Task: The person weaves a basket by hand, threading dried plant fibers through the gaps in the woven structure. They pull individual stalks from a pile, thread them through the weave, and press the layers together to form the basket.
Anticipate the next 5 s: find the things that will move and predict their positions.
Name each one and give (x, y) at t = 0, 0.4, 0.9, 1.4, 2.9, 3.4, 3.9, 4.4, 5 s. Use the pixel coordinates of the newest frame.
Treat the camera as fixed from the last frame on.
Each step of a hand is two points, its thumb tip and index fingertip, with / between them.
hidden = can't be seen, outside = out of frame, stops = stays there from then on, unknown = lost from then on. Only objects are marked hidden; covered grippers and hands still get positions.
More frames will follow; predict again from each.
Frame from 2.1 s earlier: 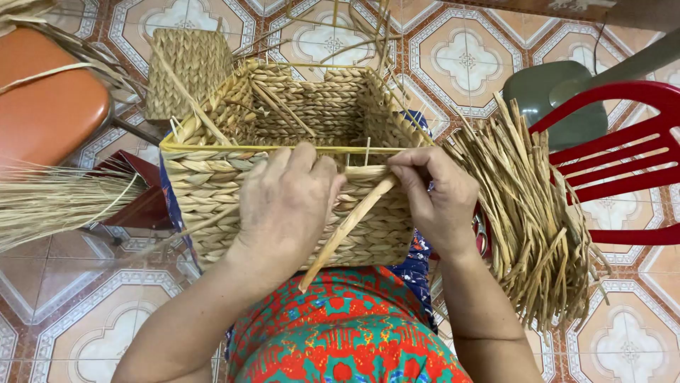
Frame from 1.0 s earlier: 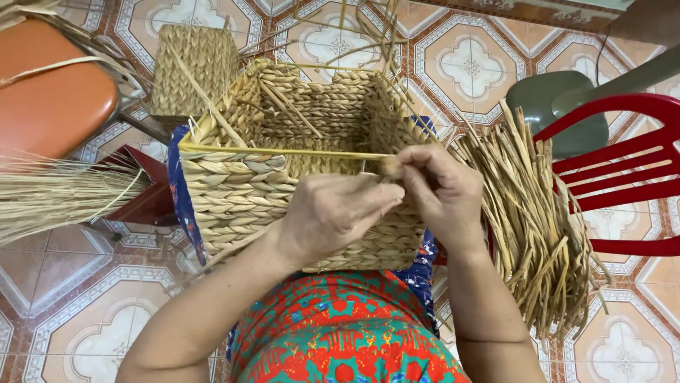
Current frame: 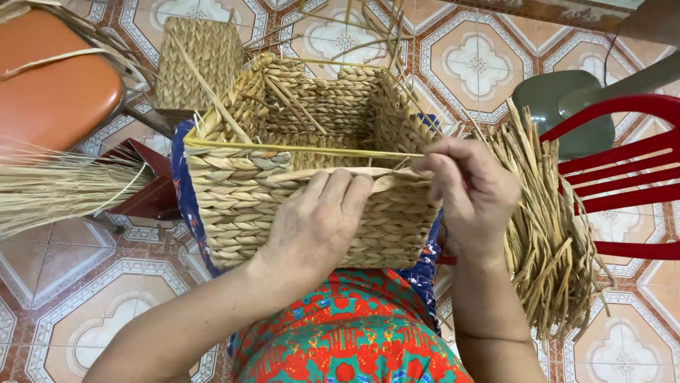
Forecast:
long flat dried stalk: (313, 173) (235, 176) (278, 109) (239, 111) (361, 143) (304, 174) (250, 144) (444, 172) (479, 183)
short dried stalk: (377, 185) (374, 182) (370, 177) (353, 206) (348, 214) (348, 214) (348, 214) (359, 195) (368, 181)
left hand: (354, 206)/(363, 182) (349, 200)/(326, 176) (359, 191)/(351, 192) (363, 169)/(364, 149) (352, 187)/(341, 168) (293, 194)/(283, 196) (148, 131)/(154, 140) (392, 158)/(405, 156) (369, 190)/(352, 180)
right hand: (437, 155)/(433, 147) (380, 168)/(382, 157) (389, 162)/(388, 151) (381, 197)/(390, 167) (385, 130)/(383, 126) (402, 119)/(390, 102) (381, 161)/(404, 118) (368, 181)/(390, 142) (466, 179)/(456, 170)

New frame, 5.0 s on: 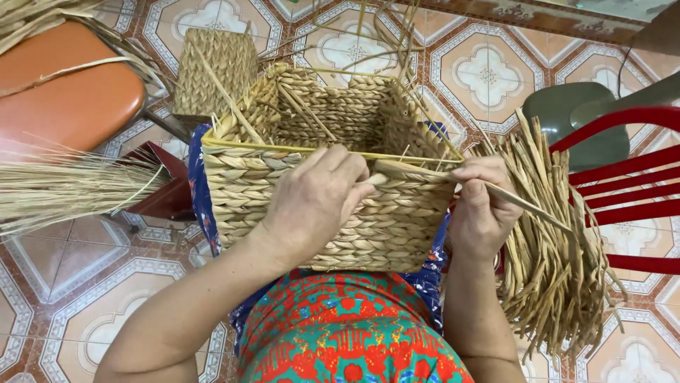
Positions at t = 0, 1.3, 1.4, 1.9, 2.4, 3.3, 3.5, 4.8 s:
long flat dried stalk: (483, 186) (395, 257) (398, 257) (389, 265) (384, 270) (364, 271) (358, 277) (437, 271)
short dried stalk: (374, 181) hidden hidden (376, 147) (378, 151) hidden hidden (419, 194)
left hand: (374, 190)/(359, 179) (369, 183)/(365, 174) (369, 188)/(378, 168) (381, 199)/(391, 178) (381, 201)/(392, 181) (386, 175)/(383, 169) (384, 177)/(379, 172) (381, 185)/(403, 172)
right hand: (471, 182)/(461, 174) (403, 169)/(384, 163) (405, 165)/(389, 161) (391, 140)/(384, 136) (384, 148)/(379, 142) (417, 153)/(409, 123) (395, 183)/(388, 156) (446, 185)/(435, 163)

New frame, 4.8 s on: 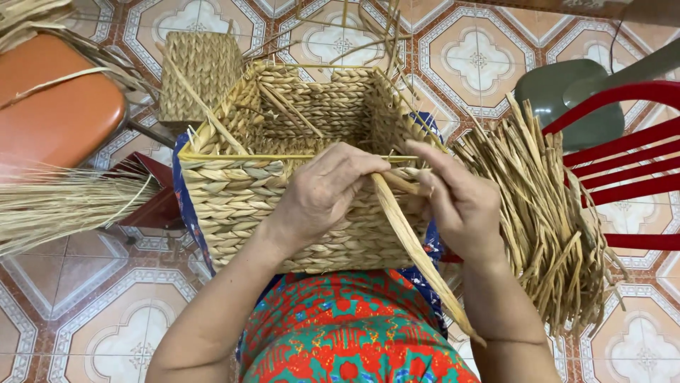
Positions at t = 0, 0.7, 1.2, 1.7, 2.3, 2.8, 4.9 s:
large woven basket with yellow wire rim: (308, 167) (307, 170) (307, 168) (311, 171) (312, 159) (332, 143) (304, 167)
long flat dried stalk: (423, 261) (437, 184) (416, 195) (412, 131) (357, 231) (358, 217) (342, 223)
short dried stalk: (402, 184) (383, 209) (388, 204) (394, 201) (397, 169) (414, 158) (399, 174)
left hand: (363, 178)/(382, 163) (376, 181)/(401, 157) (381, 171)/(398, 159) (370, 176)/(370, 152) (351, 207)/(357, 199) (346, 198)/(352, 198) (496, 301)/(505, 279)
right hand: (430, 173)/(417, 152) (445, 189)/(460, 158) (419, 209)/(432, 189) (424, 120)/(438, 116) (410, 185)/(417, 168) (420, 174)/(430, 163) outside/(651, 253)

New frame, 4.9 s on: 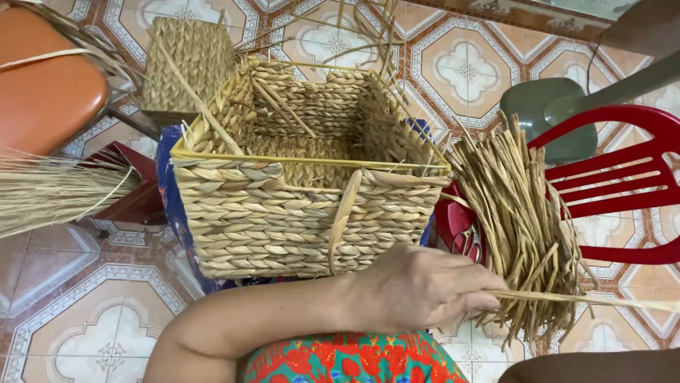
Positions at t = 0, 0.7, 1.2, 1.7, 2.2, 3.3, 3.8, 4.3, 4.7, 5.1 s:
long flat dried stalk: (338, 226) (339, 213) (339, 204) (341, 207) (353, 208) (313, 217) (313, 217) (313, 217) (357, 240) (328, 249)
short dried stalk: (398, 179) (398, 179) (343, 177) (341, 175) (346, 179) (395, 181) (388, 184) (392, 180) (395, 177) (398, 178)
long thin pale dried stalk: (595, 300) (550, 201) (517, 248) (507, 238) (496, 225) (347, 160) (318, 165) (373, 227) (477, 224) (486, 232)
left hand: (487, 308)/(496, 287) (365, 203)/(368, 180) (338, 213)/(346, 195) (334, 210)/(345, 197) (347, 214)/(357, 201) (325, 171)/(331, 147) (283, 170)/(280, 169) (374, 269)/(363, 252) (344, 196)/(373, 165) (352, 182)/(370, 169)
right hand: (657, 274)/(624, 266) (619, 253)/(612, 241) (601, 292)/(598, 270) unknown

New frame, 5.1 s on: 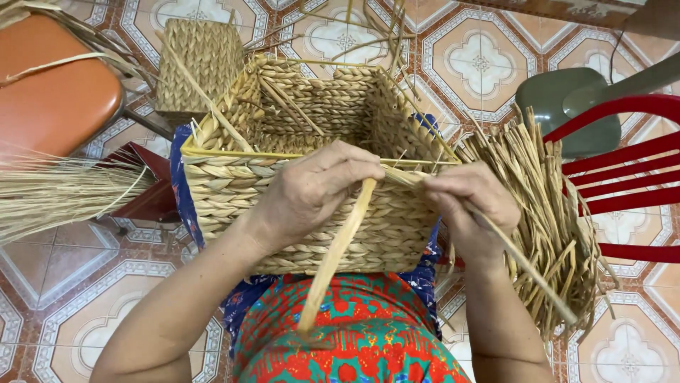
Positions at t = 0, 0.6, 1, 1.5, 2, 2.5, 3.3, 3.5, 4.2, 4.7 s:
large woven basket with yellow wire rim: (311, 166) (316, 172) (315, 176) (319, 174) (319, 179) (320, 179) (322, 179) (318, 178) (324, 173) (324, 168)
long flat dried stalk: (336, 253) (381, 262) (425, 236) (428, 235) (400, 226) (442, 194) (468, 188) (466, 189) (445, 221) (433, 210)
short dried stalk: (407, 179) (392, 214) (393, 227) (398, 221) hidden hidden hidden hidden hidden hidden
long thin pale dried stalk: (499, 234) (409, 277) (396, 294) (403, 292) (397, 298) (432, 284) (484, 262) (518, 243) (494, 196) (463, 195)
left hand: (359, 184)/(378, 172) (377, 178)/(387, 163) (400, 181)/(408, 171) (401, 181)/(411, 174) (404, 174)/(403, 160) (421, 209)/(414, 193) (400, 195)/(407, 179) (411, 186)/(417, 171) (410, 189)/(415, 173) (410, 194)/(425, 176)
right hand: (428, 188)/(431, 179) (407, 172)/(410, 144) (447, 211)/(466, 175) (473, 205)/(483, 178) (380, 237)/(397, 199) (470, 207)/(464, 189) (421, 196)/(427, 177) (413, 206)/(420, 200) (446, 194)/(454, 185) (444, 231)/(451, 218)

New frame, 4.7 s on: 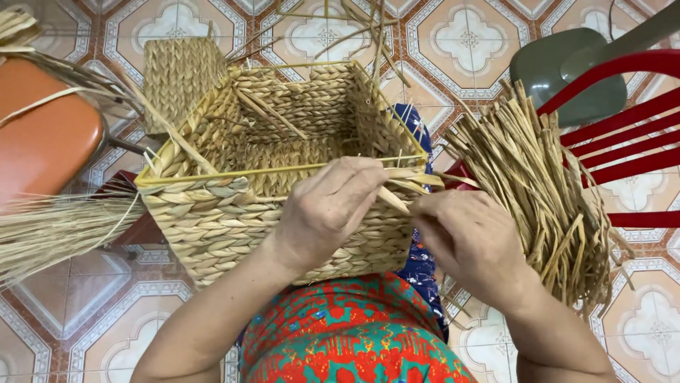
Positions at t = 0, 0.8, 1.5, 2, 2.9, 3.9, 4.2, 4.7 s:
large woven basket with yellow wire rim: (278, 176) (303, 169) (286, 164) (287, 161) (282, 168) (290, 149) (286, 151) (285, 154)
long flat dried stalk: (398, 202) (431, 133) (417, 170) (410, 164) (429, 180) (417, 144) (414, 165) (415, 166)
long thin pale dried stalk: (441, 179) (496, 187) (416, 219) (433, 225) (433, 198) (413, 106) (415, 111) (408, 115)
left hand: (374, 189)/(383, 169) (382, 174)/(390, 160) (383, 172)/(393, 156) (372, 156)/(378, 138) (400, 182)/(405, 166) (388, 198)/(400, 180) (385, 197)/(400, 178) (386, 196)/(399, 174)
right hand: (415, 222)/(419, 208) (416, 165)/(407, 142) (419, 182)/(431, 146) (426, 163)/(428, 162) (466, 209)/(459, 189) (408, 159)/(411, 152) (405, 172)/(411, 156) (421, 155)/(415, 147)

